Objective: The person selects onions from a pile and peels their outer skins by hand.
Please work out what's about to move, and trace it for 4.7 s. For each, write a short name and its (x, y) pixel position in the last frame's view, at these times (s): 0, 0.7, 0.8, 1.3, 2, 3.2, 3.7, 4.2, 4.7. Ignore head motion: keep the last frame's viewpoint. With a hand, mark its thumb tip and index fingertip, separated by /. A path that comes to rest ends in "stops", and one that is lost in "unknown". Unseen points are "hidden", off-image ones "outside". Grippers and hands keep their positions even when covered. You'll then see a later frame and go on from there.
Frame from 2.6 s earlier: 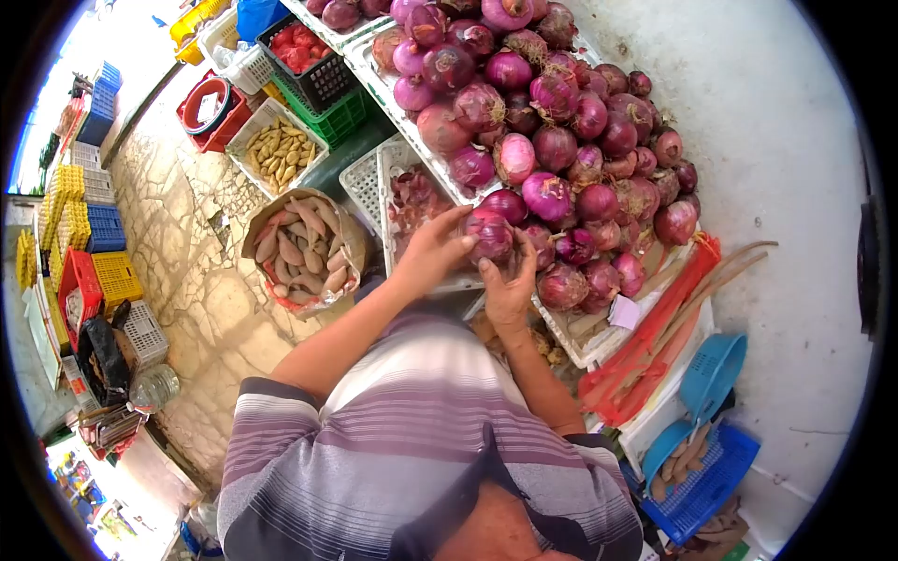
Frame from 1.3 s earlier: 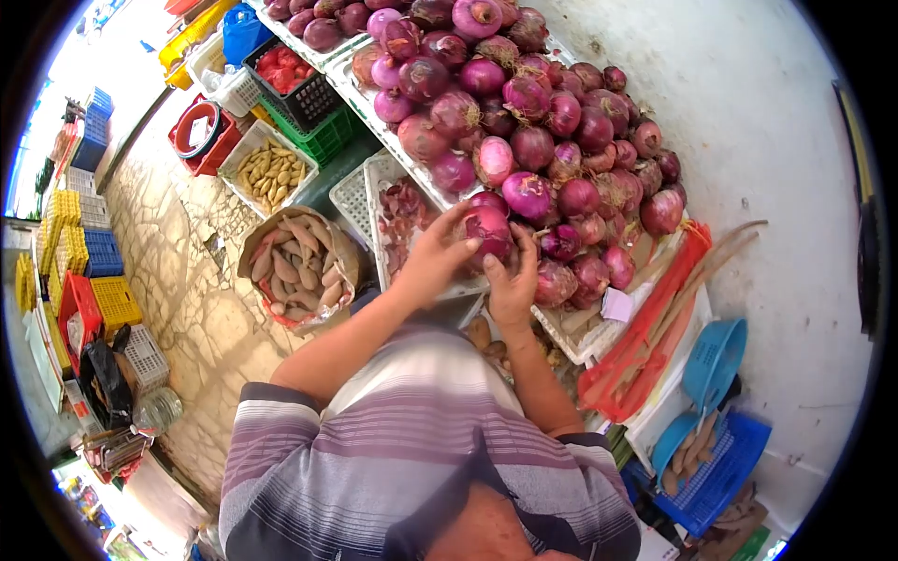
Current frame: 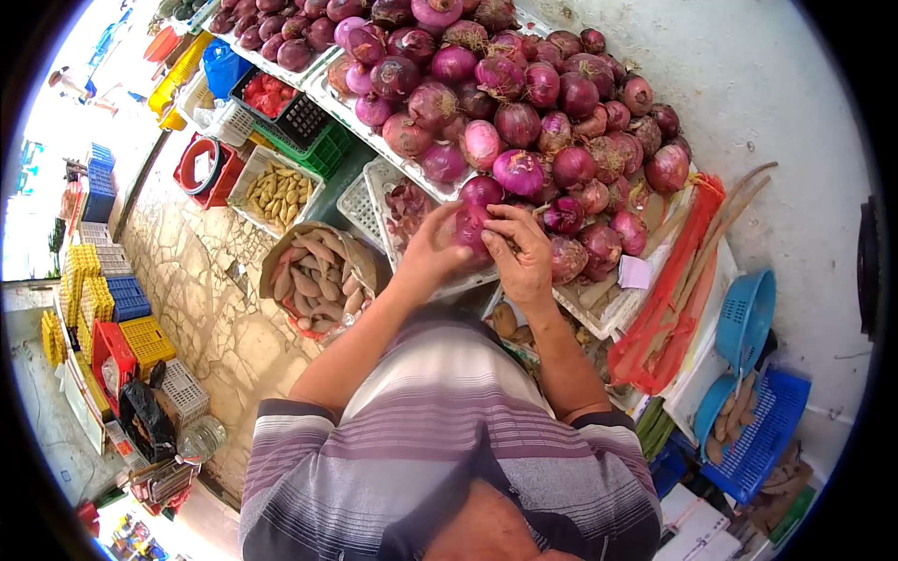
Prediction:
large red onion: (474, 231) (473, 239) (474, 245) (478, 254) (391, 236) (457, 261) (462, 262) (463, 260) (456, 255)
left hand: (470, 248)/(461, 207) (477, 258)/(464, 211) (481, 264)/(470, 220) (467, 249)/(474, 223) (371, 226)/(390, 212) (436, 258)/(440, 243) (441, 257)/(447, 245) (442, 248)/(444, 237) (447, 255)/(448, 230)
right hand: (486, 236)/(487, 222) (492, 227)/(492, 219) (477, 235)/(476, 231) (502, 197)/(492, 196) (472, 259)/(475, 245) (445, 276)/(464, 245) (450, 275)/(465, 250) (452, 270)/(466, 243) (448, 277)/(466, 229)

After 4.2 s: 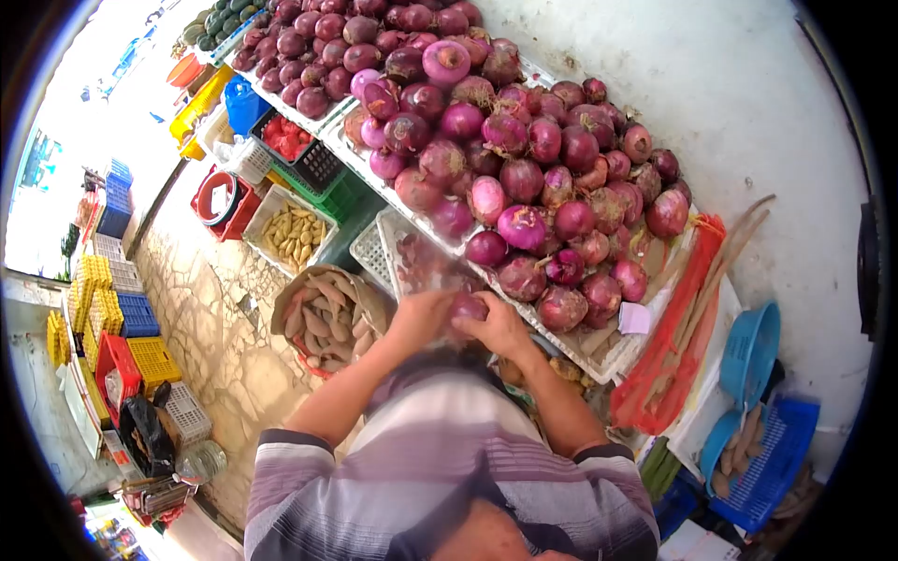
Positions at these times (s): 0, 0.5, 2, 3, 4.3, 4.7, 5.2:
large red onion: (467, 311) (461, 307) (457, 317) (461, 237) (480, 30) (453, 22) (458, 16)
left hand: (448, 300)/(451, 289) (452, 307)/(455, 283) (443, 286)/(459, 293) (410, 229)/(425, 208) (370, 128)/(357, 122) stops
right hand: (457, 321)/(471, 295) (453, 327)/(471, 282) (471, 307)/(463, 290) (490, 221)/(477, 209) (489, 10)/(485, 14) (450, 10)/(466, 15) (454, 3)/(471, 9)

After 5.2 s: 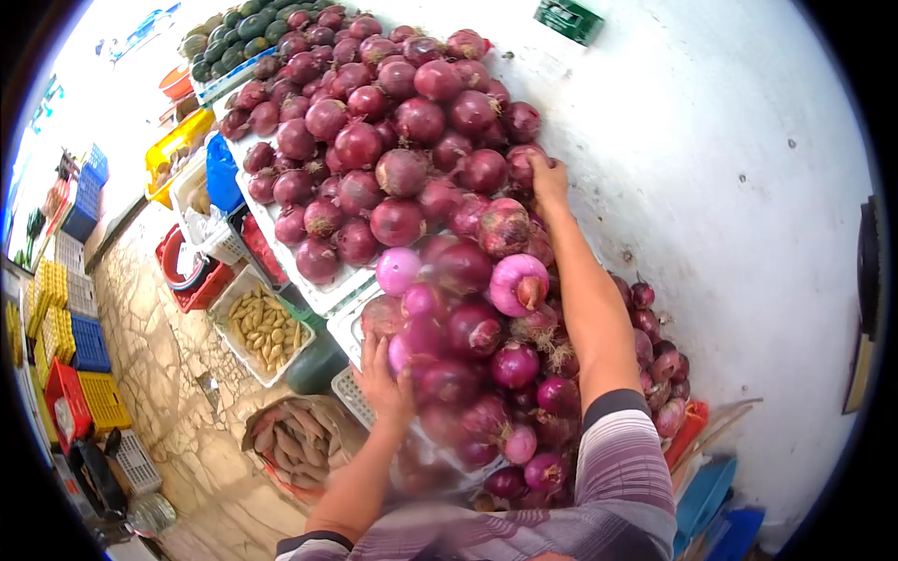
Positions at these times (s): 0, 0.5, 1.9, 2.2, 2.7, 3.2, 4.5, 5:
large red onion: (525, 165) (446, 126) (316, 170) stops
small dark red onion: hidden hidden hidden hidden hidden (565, 227) (565, 225) (590, 241)
right hand: (530, 151)/(542, 159) (432, 133)/(453, 95) (515, 192)/(529, 192) (531, 184)/(545, 175) (547, 180)/(546, 176) (571, 183)/(572, 183) (569, 211)/(567, 230) (576, 239)/(579, 231)

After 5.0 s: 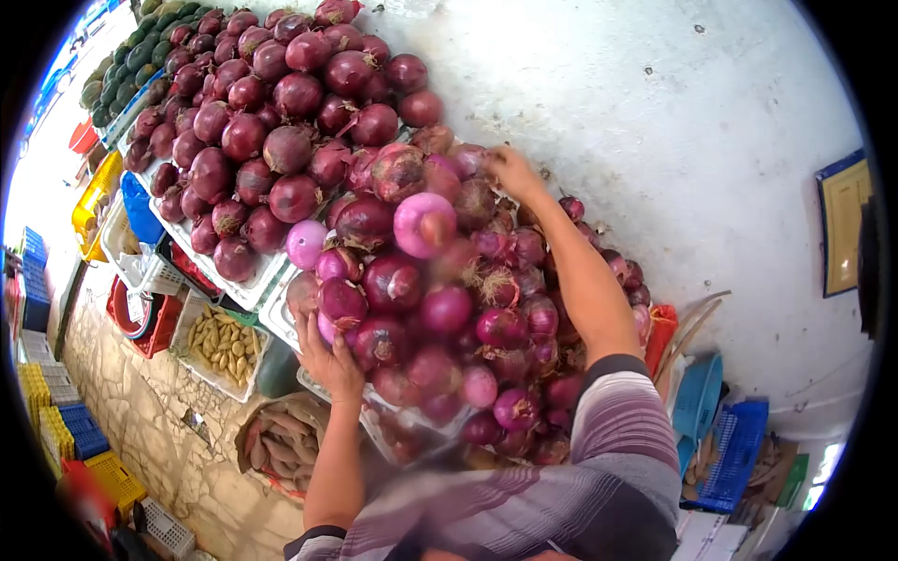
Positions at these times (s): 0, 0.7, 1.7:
small dark red onion: (494, 165) (490, 141) (470, 131)
right hand: (479, 166)/(483, 159) (496, 121)/(492, 125) (489, 177)/(482, 173)

